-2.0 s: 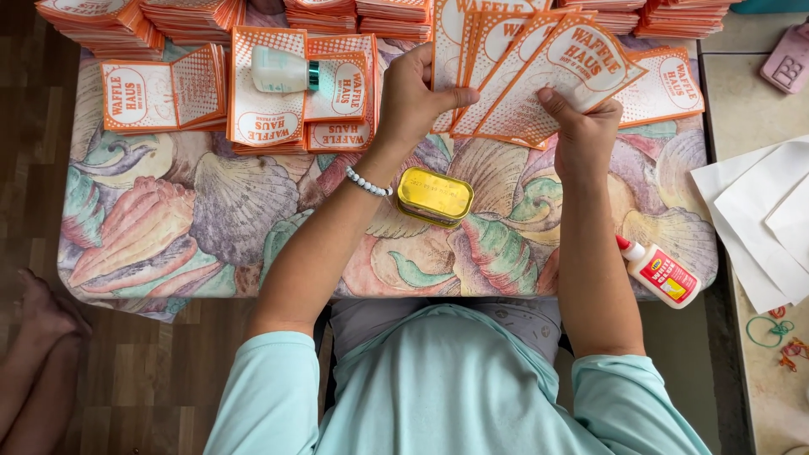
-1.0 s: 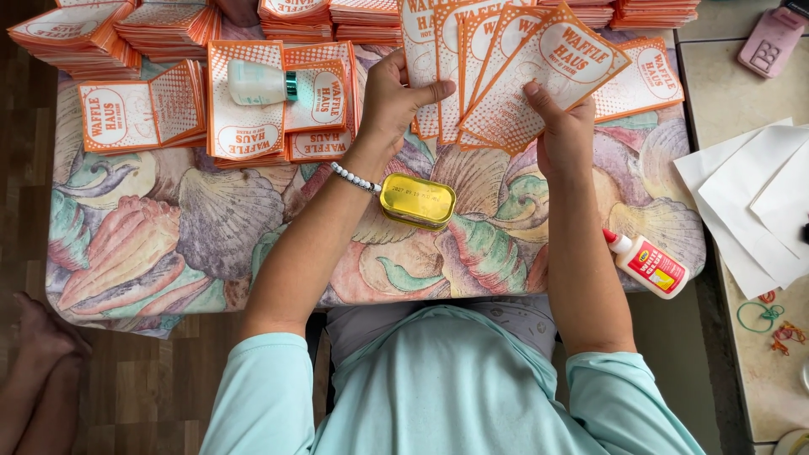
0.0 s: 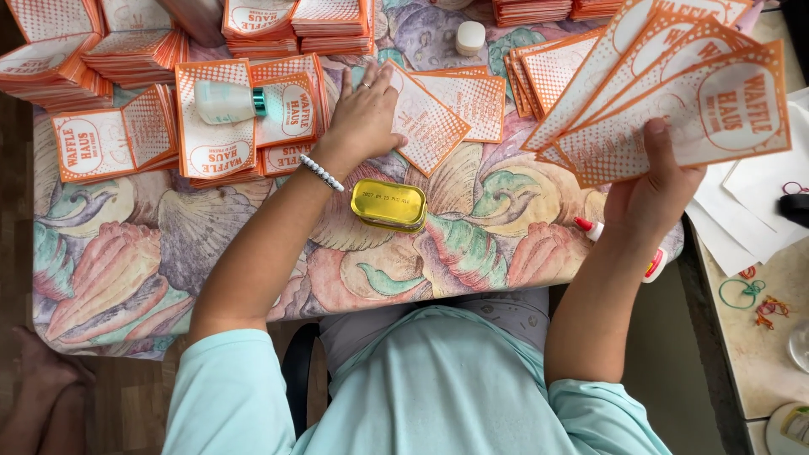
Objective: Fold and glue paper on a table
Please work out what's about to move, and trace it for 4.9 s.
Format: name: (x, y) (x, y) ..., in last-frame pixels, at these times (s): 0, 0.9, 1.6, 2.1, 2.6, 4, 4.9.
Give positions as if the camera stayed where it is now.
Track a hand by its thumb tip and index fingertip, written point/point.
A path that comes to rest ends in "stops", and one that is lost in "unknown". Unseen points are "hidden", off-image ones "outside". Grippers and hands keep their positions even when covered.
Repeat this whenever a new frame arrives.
yellow-topped tin can: (388, 205) (388, 205) (435, 87) (423, 85) stops
bunch of orange Waffle Haus wrappers: (657, 95) (629, 149) (614, 170) (506, 181) (502, 177) (489, 185) (489, 185)
orange Waffle Haus paper wrapper: (420, 120) (442, 115) (450, 101) stops
orange Waffle Haus paper wrapper: hidden hidden hidden hidden (511, 163) (492, 190) (464, 179)
left hand: (406, 143)/(395, 91) (405, 131)/(420, 75) (445, 125)/(415, 38) (489, 192)/(475, 154) (471, 188)/(469, 169) (484, 231)/(479, 208) (436, 279)/(429, 231)
right hand: (653, 122)/(691, 101) (619, 169)/(646, 144) (601, 176)/(639, 163) (497, 193)/(537, 155) (503, 195)/(522, 151) (521, 240)/(515, 222) (609, 228)/(597, 199)

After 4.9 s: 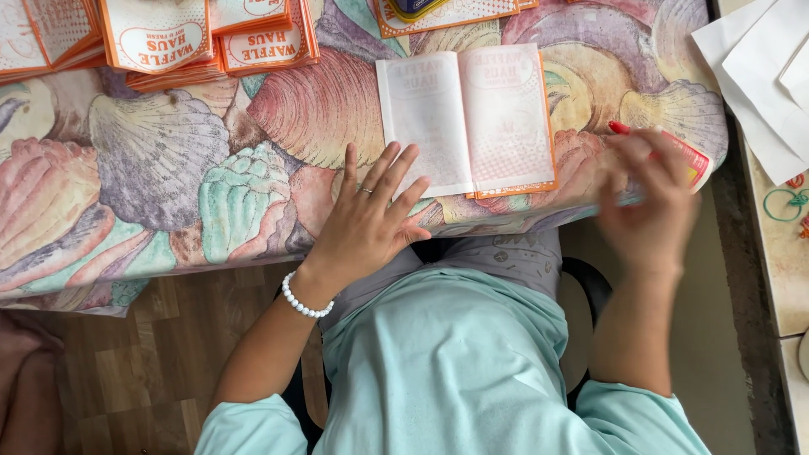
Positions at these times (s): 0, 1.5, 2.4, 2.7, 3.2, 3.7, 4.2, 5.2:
white glue bottle with red tip: (679, 157) (630, 208) (449, 166) (444, 163) (449, 162) (486, 153) (540, 150) (647, 147)
orange Waffle Haus paper wrapper: (465, 121) (505, 124) (512, 105) (512, 106) (515, 105) (516, 109) (521, 110) (520, 115)
left hand: (436, 235)/(427, 181) (453, 253)/(447, 201) (451, 253)/(461, 190) (447, 256)/(470, 193) (436, 252)/(459, 190) (437, 251)/(455, 193) stops
right hand: (621, 173)/(610, 141) (745, 232)/(706, 195) (499, 161)/(526, 144) (495, 162)/(521, 143) (502, 161)/(529, 143) (544, 151)/(566, 137) (593, 145)/(620, 129) (694, 134)/(715, 129)

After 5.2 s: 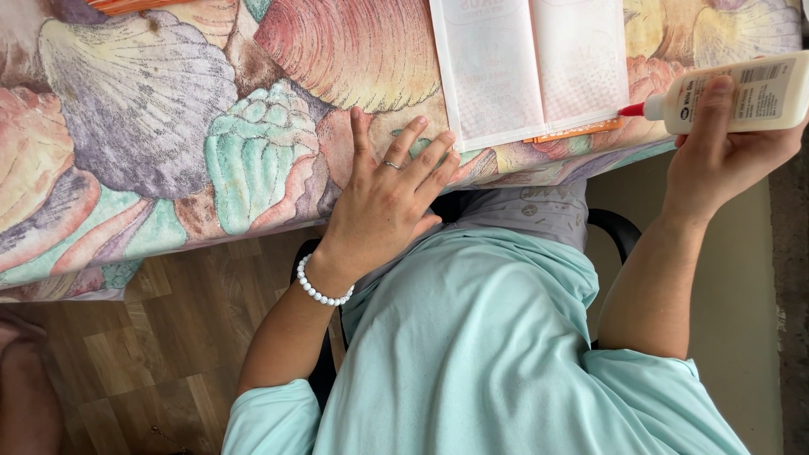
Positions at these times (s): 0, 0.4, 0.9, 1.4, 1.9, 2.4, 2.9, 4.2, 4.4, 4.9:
white glue bottle with red tip: (731, 97) (704, 101) (501, 95) (487, 77) (464, 47) (456, 19) outside (715, 47) stops
orange Waffle Haus paper wrapper: (533, 61) (529, 61) (521, 44) (510, 48) (501, 86) (504, 90) (504, 97) (490, 135) (466, 133) (447, 198)
left hand: (439, 220)/(456, 155) (436, 218)/(454, 158) (420, 187)/(463, 156) (425, 193)/(457, 166) (427, 203)/(459, 172) (426, 207)/(458, 178) (432, 215)/(461, 188) (447, 145)/(427, 74) (450, 103)/(454, 11) (432, 177)/(440, 102)
right hand: (728, 78)/(752, 71) (713, 93)/(785, 60) (495, 96)/(520, 84) (493, 74)/(529, 69) (489, 43)/(530, 33) (488, 6)/outside outside (689, 72)/(750, 55) (684, 97)/(720, 87) (649, 118)/(673, 103)

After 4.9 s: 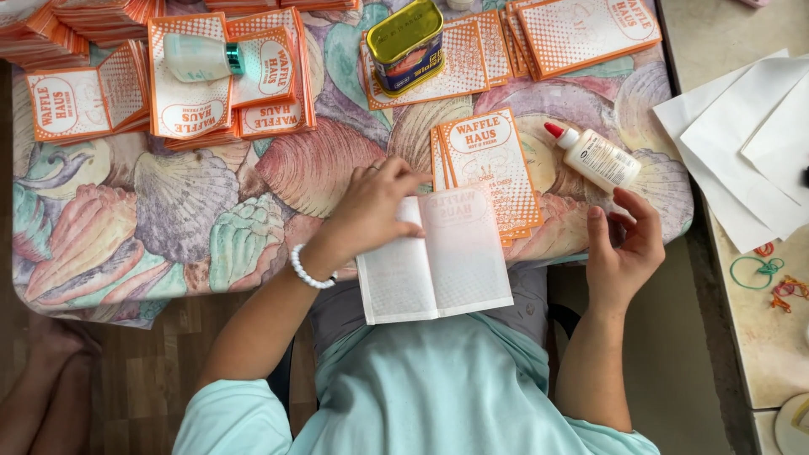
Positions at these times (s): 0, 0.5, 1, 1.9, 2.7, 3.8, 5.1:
orange Waffle Haus paper wrapper: (432, 255) (468, 222) (428, 264) (472, 256) (431, 235) (430, 207) (449, 225)
left hand: (422, 237)/(432, 179) (401, 231)/(399, 233) (385, 237)/(381, 235) (428, 243)/(427, 224) (371, 200)/(374, 195) (415, 242)/(397, 197) (390, 221)/(389, 209)
right hand: (599, 204)/(619, 194) (600, 209)/(612, 201) (482, 222)/(471, 173) (504, 243)/(567, 174) (460, 165)/(483, 119) (503, 169)/(512, 169) (500, 204)/(541, 149)

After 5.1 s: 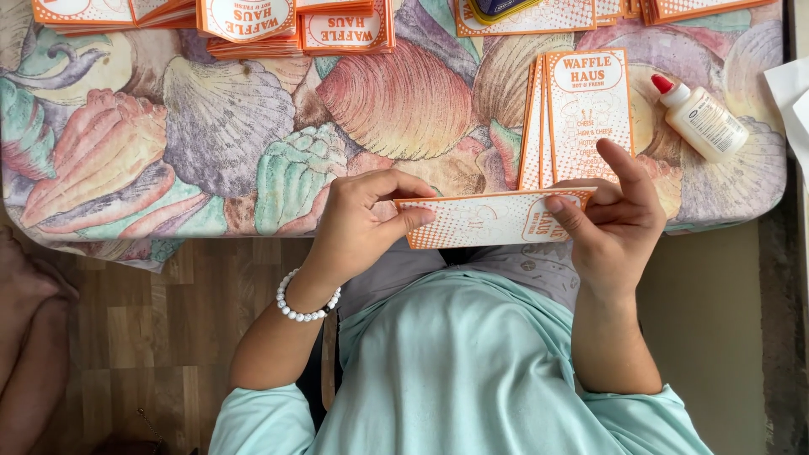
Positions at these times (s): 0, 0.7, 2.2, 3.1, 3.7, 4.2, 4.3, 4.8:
orange Waffle Haus paper wrapper: (493, 219) (493, 210) (458, 165) (473, 159) (462, 163) (471, 161) (473, 161) (465, 174)
left hand: (429, 209)/(430, 196) (416, 189)/(413, 180) (451, 208)/(440, 155) (435, 201)/(417, 146) (430, 196)/(425, 148) (428, 202)/(423, 149) (426, 200)/(424, 148) (451, 238)/(411, 182)
right hand: (548, 200)/(604, 145) (560, 185)/(614, 146) (494, 150)/(479, 110) (543, 137)/(543, 88) (471, 180)/(464, 124) (539, 144)/(535, 94) (541, 139)/(537, 94) (677, 143)/(733, 107)

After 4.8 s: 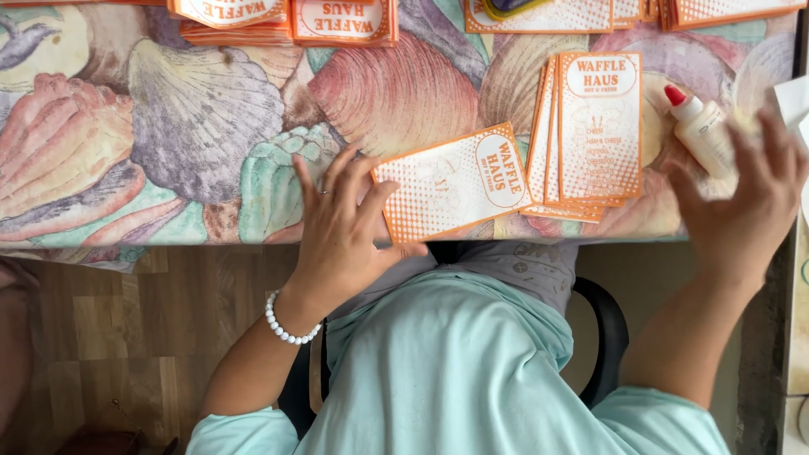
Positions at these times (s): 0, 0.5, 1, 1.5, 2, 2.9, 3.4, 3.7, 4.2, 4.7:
white glue bottle with red tip: (705, 134) (767, 121) (783, 107) (783, 107) (783, 107) outside (803, 156) (607, 142) (405, 105) (446, 118)
orange Waffle Haus paper wrapper: (451, 183) (471, 185) (475, 188) (719, 165) (740, 123) (735, 133) stops
orange Waffle Haus paper wrapper: (600, 126) (600, 126) (600, 126) (600, 126) (604, 103) (599, 121) (568, 114) stops
left hand: (435, 252)/(393, 189) (418, 268)/(424, 193) (429, 241)/(429, 231) (544, 281)/(543, 259) (589, 168)/(586, 174) (556, 132)/(552, 132) (674, 128)/(672, 149) (607, 160)/(604, 127) (426, 105)/(405, 74) (447, 226)/(415, 199)
right hand: (668, 155)/(729, 122) (680, 137)/(749, 115) (461, 257)/(449, 244) (669, 204)/(679, 209) (721, 142)/(766, 112) outside (783, 197)/(752, 175) (756, 216)/(701, 154) (656, 217)/(665, 173) (647, 216)/(668, 218)

